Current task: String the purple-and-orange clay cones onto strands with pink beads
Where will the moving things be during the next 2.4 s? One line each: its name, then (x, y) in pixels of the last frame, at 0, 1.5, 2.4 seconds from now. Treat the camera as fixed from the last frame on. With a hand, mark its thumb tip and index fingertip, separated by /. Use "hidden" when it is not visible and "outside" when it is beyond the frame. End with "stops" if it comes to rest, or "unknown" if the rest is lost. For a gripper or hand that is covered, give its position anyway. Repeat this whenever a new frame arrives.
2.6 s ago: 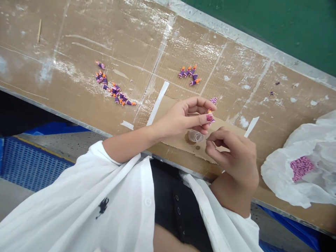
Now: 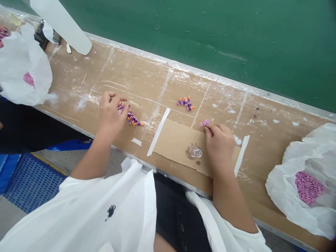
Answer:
purple-and-orange clay cone: (121, 108) (205, 143) (202, 143)
small pink bead: (205, 126) (213, 145) (212, 146)
left hand: (128, 104)/(127, 101) (221, 145)/(206, 147) (219, 149)/(205, 150)
right hand: (207, 128)/(203, 129) (208, 147)/(211, 144) (208, 147)/(210, 147)

